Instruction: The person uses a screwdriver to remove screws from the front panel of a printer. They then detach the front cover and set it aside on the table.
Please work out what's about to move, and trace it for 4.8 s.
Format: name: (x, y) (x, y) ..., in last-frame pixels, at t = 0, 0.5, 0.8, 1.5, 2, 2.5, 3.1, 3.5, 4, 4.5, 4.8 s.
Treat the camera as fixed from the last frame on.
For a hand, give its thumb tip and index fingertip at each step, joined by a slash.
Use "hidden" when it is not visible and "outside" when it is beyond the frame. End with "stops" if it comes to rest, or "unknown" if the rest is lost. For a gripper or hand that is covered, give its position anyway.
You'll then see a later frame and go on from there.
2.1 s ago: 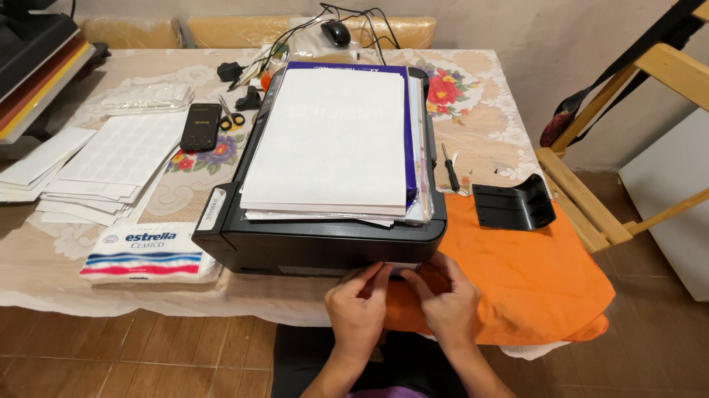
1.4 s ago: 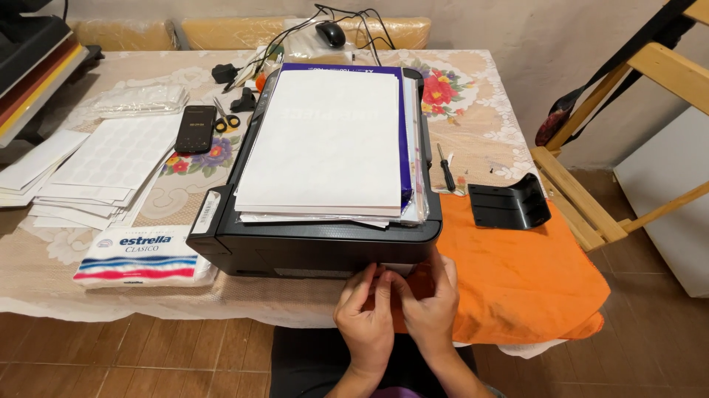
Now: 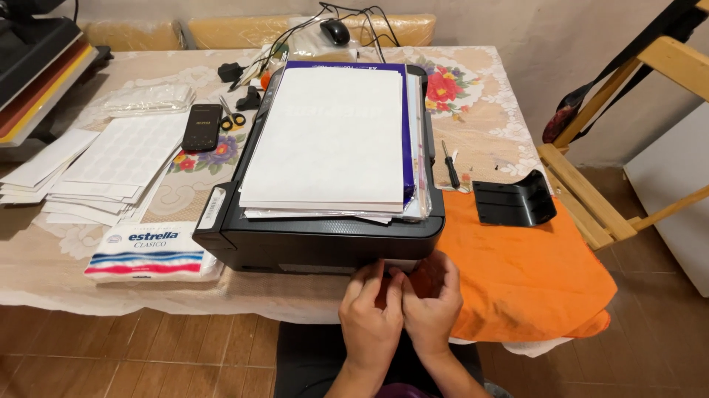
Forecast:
right hand: (399, 273)/(431, 253) (394, 268)/(429, 256) (392, 269)/(429, 255) (397, 279)/(424, 255) (403, 276)/(422, 261) (403, 274)/(424, 263) (401, 273)/(423, 272) (399, 275)/(422, 266) (400, 275)/(422, 270) (403, 275)/(423, 270) (404, 271)/(428, 255)

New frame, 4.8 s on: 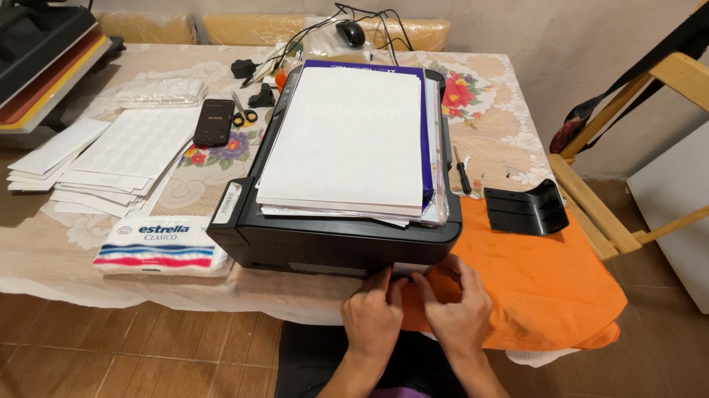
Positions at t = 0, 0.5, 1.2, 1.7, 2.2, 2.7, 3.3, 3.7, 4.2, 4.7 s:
left hand: (401, 281)/(390, 269) (392, 280)/(392, 284) (394, 267)/(393, 291) (398, 266)/(400, 286) (395, 274)/(397, 286) (398, 271)/(394, 292) (404, 271)/(395, 289) (404, 272)/(394, 287) (387, 276)/(385, 269) (400, 270)/(411, 258)
right hand: (417, 275)/(442, 259) (391, 267)/(449, 251) (395, 263)/(448, 248) (395, 266)/(445, 253) (392, 265)/(443, 253) (395, 263)/(437, 263) (394, 263)/(435, 266) (395, 263)/(434, 264) (395, 264)/(425, 263) (399, 263)/(422, 276)

